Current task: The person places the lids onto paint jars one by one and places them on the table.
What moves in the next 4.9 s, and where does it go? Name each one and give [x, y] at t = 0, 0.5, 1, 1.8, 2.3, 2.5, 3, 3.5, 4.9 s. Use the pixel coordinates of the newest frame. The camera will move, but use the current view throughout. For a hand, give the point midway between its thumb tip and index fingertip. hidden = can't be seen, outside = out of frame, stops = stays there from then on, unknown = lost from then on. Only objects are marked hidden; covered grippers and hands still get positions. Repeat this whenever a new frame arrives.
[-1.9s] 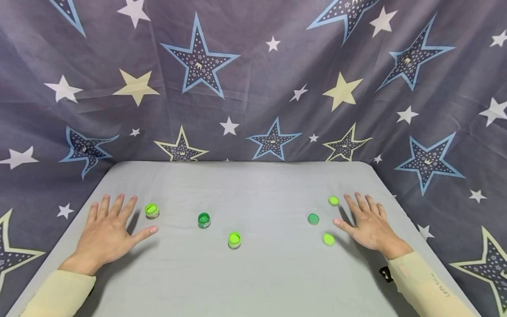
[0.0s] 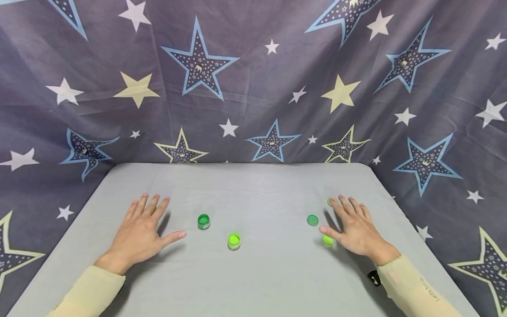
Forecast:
dark green paint jar: [204, 222] [204, 222] [204, 222] [204, 222] [204, 222] [203, 222] [204, 223] [209, 223] [226, 229]
left hand: [170, 215] [178, 215] [186, 216] [197, 220] [199, 223] [200, 224] [202, 226] [206, 225] [223, 232]
right hand: [318, 212] [316, 213] [313, 214] [309, 215] [307, 214] unknown

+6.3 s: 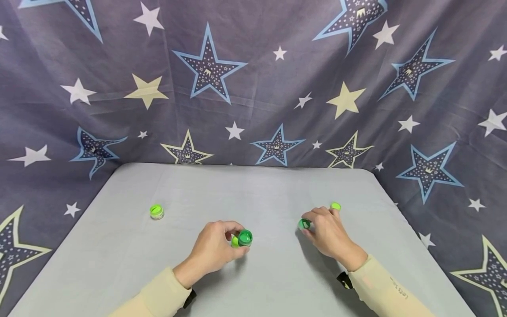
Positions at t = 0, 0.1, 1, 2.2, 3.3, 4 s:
dark green paint jar: [245, 239] [246, 240] [253, 249] [262, 251] stops
dark green jar lid: [304, 225] [303, 225] [295, 229] [284, 235] [270, 242] [269, 246]
left hand: [241, 242] [242, 243] [249, 253] [259, 254] [264, 253] [264, 254]
right hand: [295, 225] [295, 225] [286, 229] [274, 235] [262, 243] [259, 248]

